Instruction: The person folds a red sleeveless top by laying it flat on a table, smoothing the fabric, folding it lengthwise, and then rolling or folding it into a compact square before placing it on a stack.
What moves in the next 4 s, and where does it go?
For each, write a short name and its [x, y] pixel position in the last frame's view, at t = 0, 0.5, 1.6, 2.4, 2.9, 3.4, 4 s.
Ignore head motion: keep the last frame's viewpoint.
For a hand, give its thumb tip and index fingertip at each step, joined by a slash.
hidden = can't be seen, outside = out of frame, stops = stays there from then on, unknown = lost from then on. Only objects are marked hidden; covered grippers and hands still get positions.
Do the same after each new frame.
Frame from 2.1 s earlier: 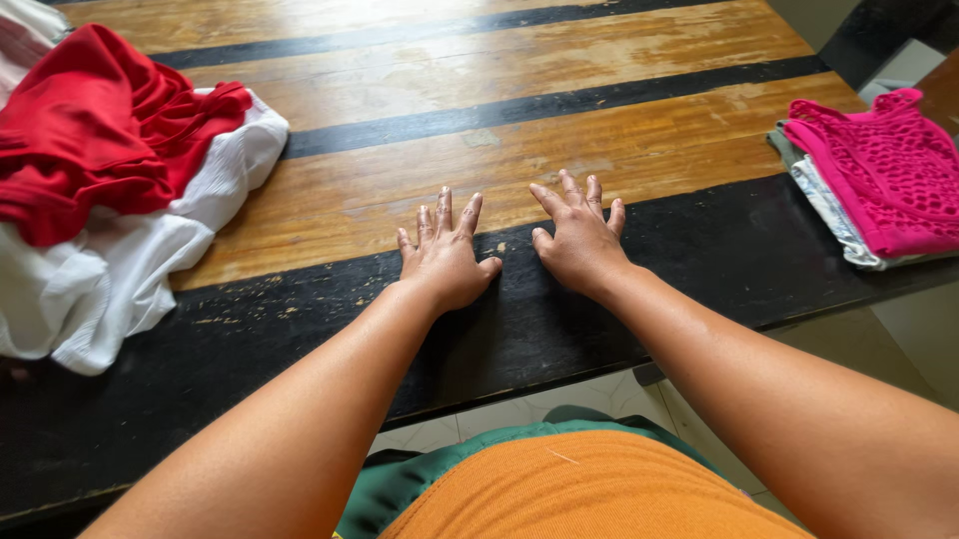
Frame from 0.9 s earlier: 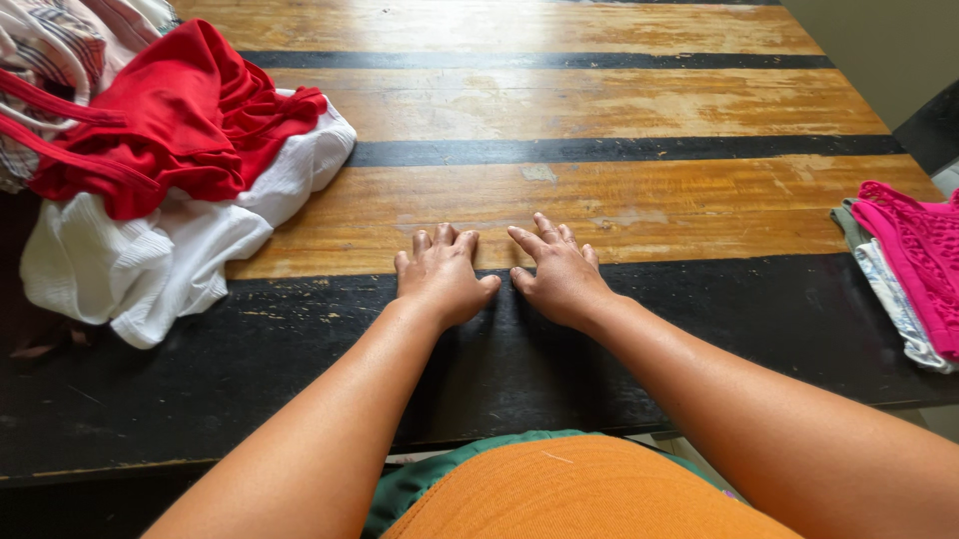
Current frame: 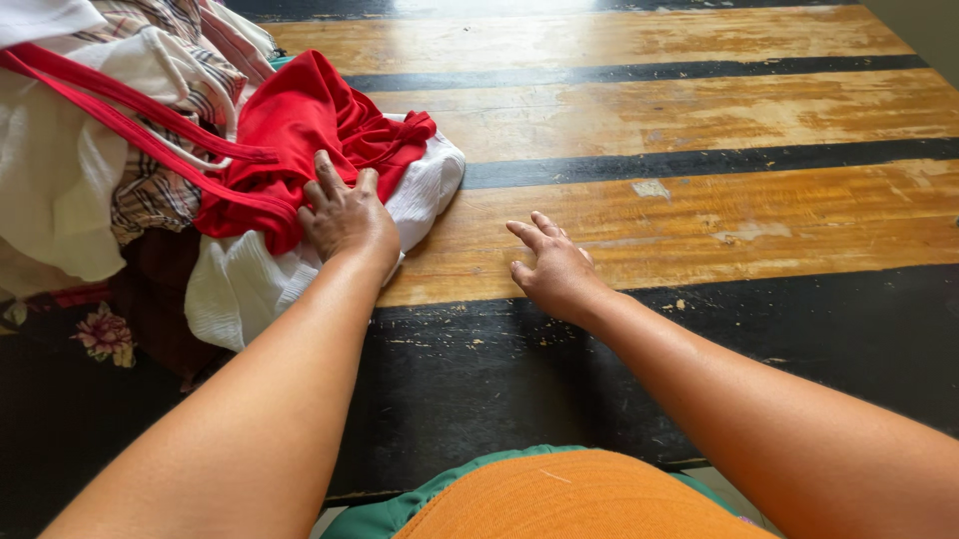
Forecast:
red sleeveless top: [307, 142] [311, 140] [765, 190] [711, 229] [724, 226] [735, 193] [735, 182]
left hand: [365, 206]/[369, 170] [394, 184]/[382, 170] [713, 180]/[664, 150] [611, 183]/[572, 171] [603, 209]/[595, 202] [649, 218]/[628, 217] [643, 204]/[617, 173]
right hand: [514, 268]/[512, 221] [504, 254]/[508, 213] [774, 143]/[717, 154] [778, 189]/[782, 177] [691, 253]/[700, 253] [745, 184]/[750, 156] [727, 176]/[718, 180]

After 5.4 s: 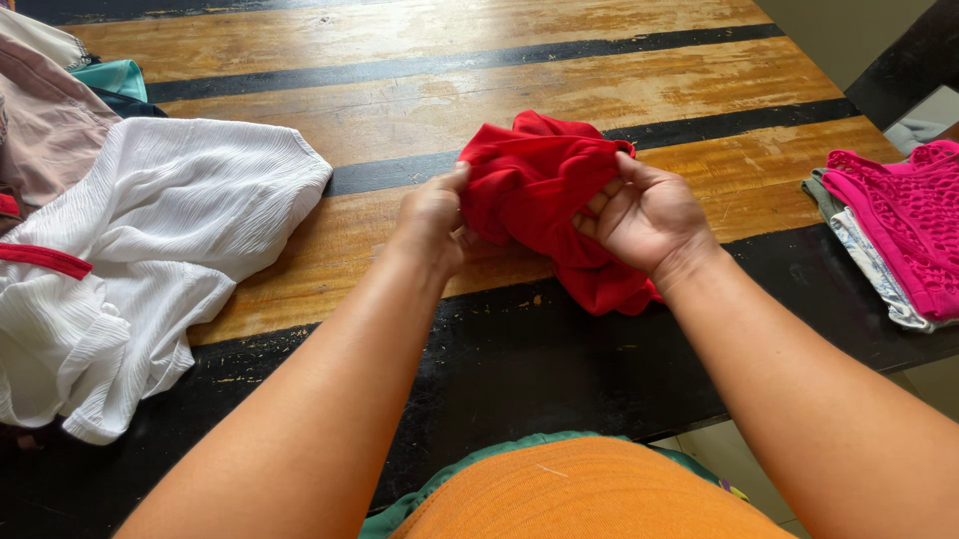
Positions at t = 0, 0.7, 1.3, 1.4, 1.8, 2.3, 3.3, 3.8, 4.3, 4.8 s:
red sleeveless top: [547, 192] [514, 241] [518, 253] [520, 257] [545, 227] [529, 219] [517, 214] [527, 191] [565, 184] [535, 201]
left hand: [478, 164]/[483, 168] [392, 195]/[336, 180] [534, 206]/[540, 228] [536, 175]/[561, 200] [505, 123]/[561, 154] [460, 127]/[497, 141] [478, 197]/[472, 220] [439, 107]/[460, 112] [389, 26]/[402, 48] [469, 201]/[454, 210]
right hand: [624, 156]/[588, 151] [600, 197]/[628, 183] [596, 124]/[545, 135] [592, 117]/[536, 128] [650, 91]/[585, 97] [677, 104]/[633, 110] [565, 242]/[573, 295] [641, 163]/[603, 155] [771, 114]/[730, 101] [596, 231]/[603, 274]

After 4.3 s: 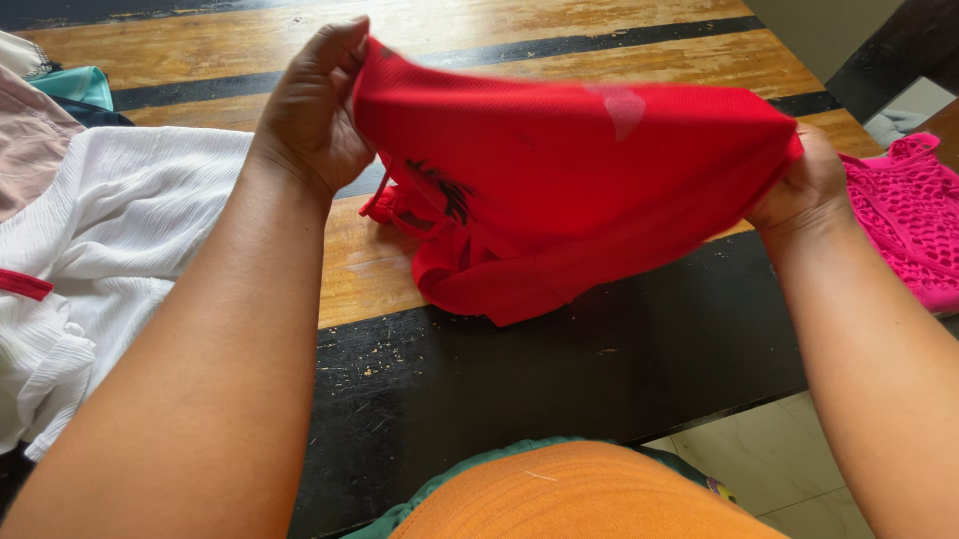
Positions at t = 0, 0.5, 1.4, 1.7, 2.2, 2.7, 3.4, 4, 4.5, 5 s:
red sleeveless top: [554, 180] [525, 197] [556, 169] [565, 173] [545, 183] [542, 181] [521, 181] [524, 188] [529, 187] [543, 179]
left hand: [363, 18]/[378, 40] [457, 198]/[443, 207] [410, 78]/[433, 98] [372, 103]/[375, 87] [410, 175]/[414, 171] [433, 151]/[428, 160] [385, 117]/[392, 84] [388, 146]/[383, 129] [383, 134]/[378, 129] [392, 100]/[415, 113]
right hand: [766, 103]/[724, 90] [587, 227]/[596, 271] [735, 137]/[686, 128] [774, 144]/[742, 146] [682, 195]/[678, 196] [690, 205]/[677, 169] [704, 169]/[705, 148] [718, 172]/[718, 170] [730, 163]/[734, 164] [768, 144]/[751, 137]

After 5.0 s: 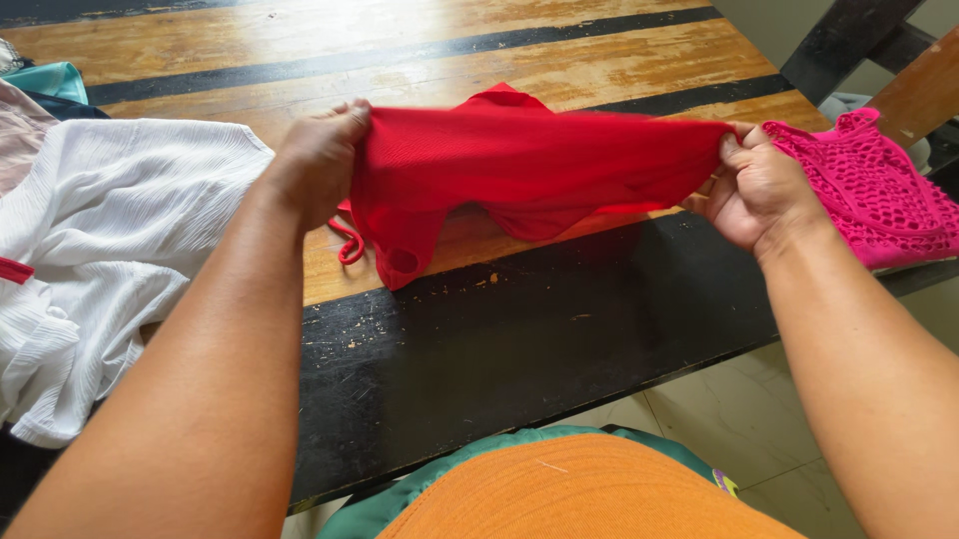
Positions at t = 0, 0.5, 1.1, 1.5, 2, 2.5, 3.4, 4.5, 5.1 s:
red sleeveless top: [517, 168] [540, 171] [506, 283] [500, 195] [488, 141] [487, 144] [499, 171] [526, 143] [522, 205]
left hand: [365, 91]/[389, 104] [347, 82]/[354, 96] [385, 129]/[380, 140] [392, 17]/[398, 23] [441, 188]/[419, 162] [405, 250]/[365, 239] [380, 209]/[374, 222] [351, 94]/[371, 113] [393, 270]/[357, 269]
right hand: [728, 130]/[712, 123] [887, 19]/[780, 4] [685, 126]/[693, 128] [686, 45]/[690, 31] [576, 169]/[585, 188] [587, 162]/[571, 169] [606, 278]/[614, 272] [763, 95]/[727, 108] [680, 299]/[690, 307]

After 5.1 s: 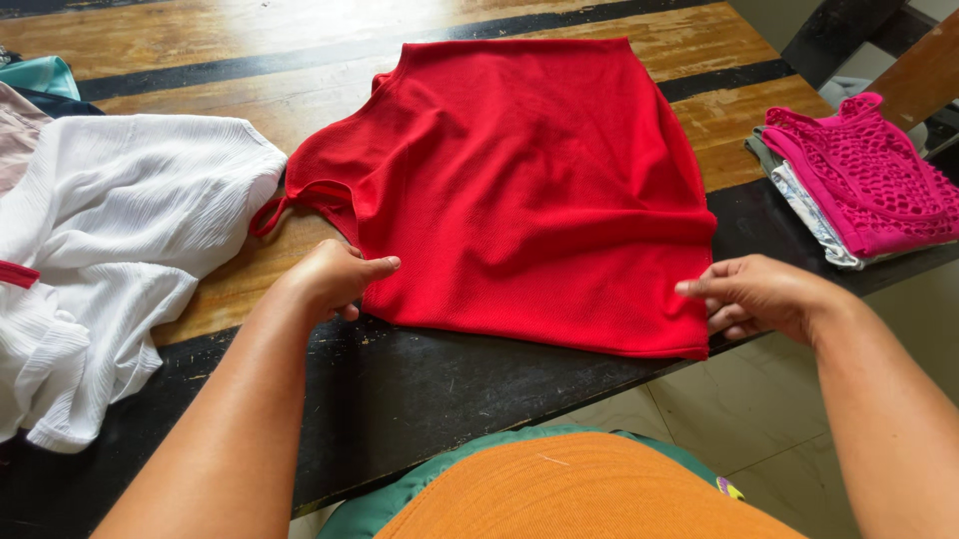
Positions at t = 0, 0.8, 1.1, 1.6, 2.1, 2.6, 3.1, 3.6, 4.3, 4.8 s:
red sleeveless top: [524, 198] [528, 202] [527, 207] [534, 202] [531, 201] [546, 190] [548, 193] [535, 192] [528, 187] [528, 187]
left hand: [395, 266]/[357, 265] [408, 249]/[360, 259] [449, 198]/[420, 173] [474, 218]/[435, 168] [486, 216]/[441, 164] [379, 170]/[327, 141] [395, 160]/[373, 136] [365, 163]/[358, 150] [432, 145]/[421, 114] [451, 124]/[421, 92]
right hand: [683, 289]/[692, 297] [728, 204]/[737, 208] [682, 146]/[683, 149] [654, 133]/[652, 134] [638, 148]/[644, 117] [585, 159]/[600, 128] [483, 170]/[490, 137] [484, 171]/[493, 136] [503, 137]/[514, 107] [574, 108]/[593, 85]

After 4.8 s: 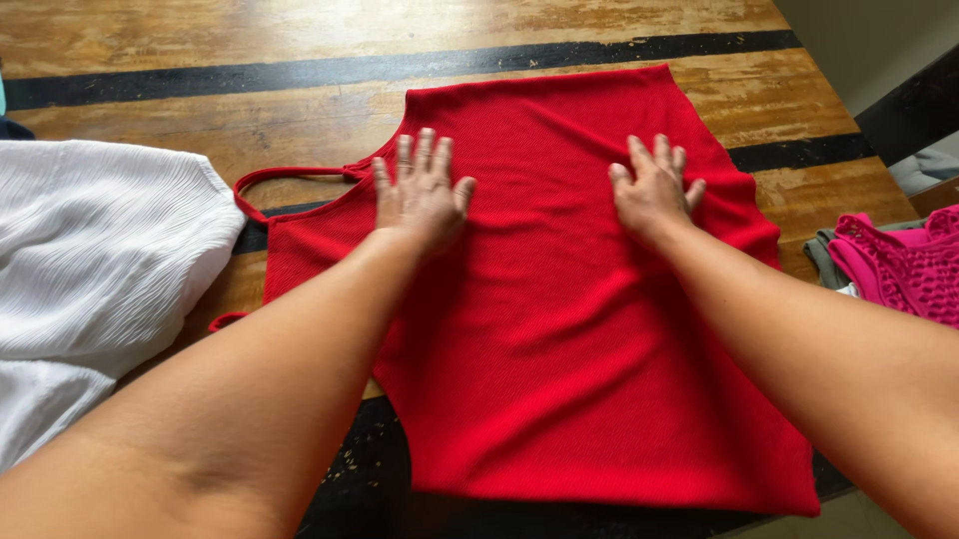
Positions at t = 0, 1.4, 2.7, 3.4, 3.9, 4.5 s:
left hand: [464, 177]/[431, 131] [486, 260]/[456, 211] [486, 294]/[475, 237] [483, 216]/[460, 165] [550, 323]/[531, 261] [503, 383]/[478, 314]
right hand: [618, 166]/[644, 136] [704, 219]/[730, 194] [666, 239]/[687, 205] [642, 190]/[650, 153] [571, 279]/[575, 235] [600, 349]/[626, 295]

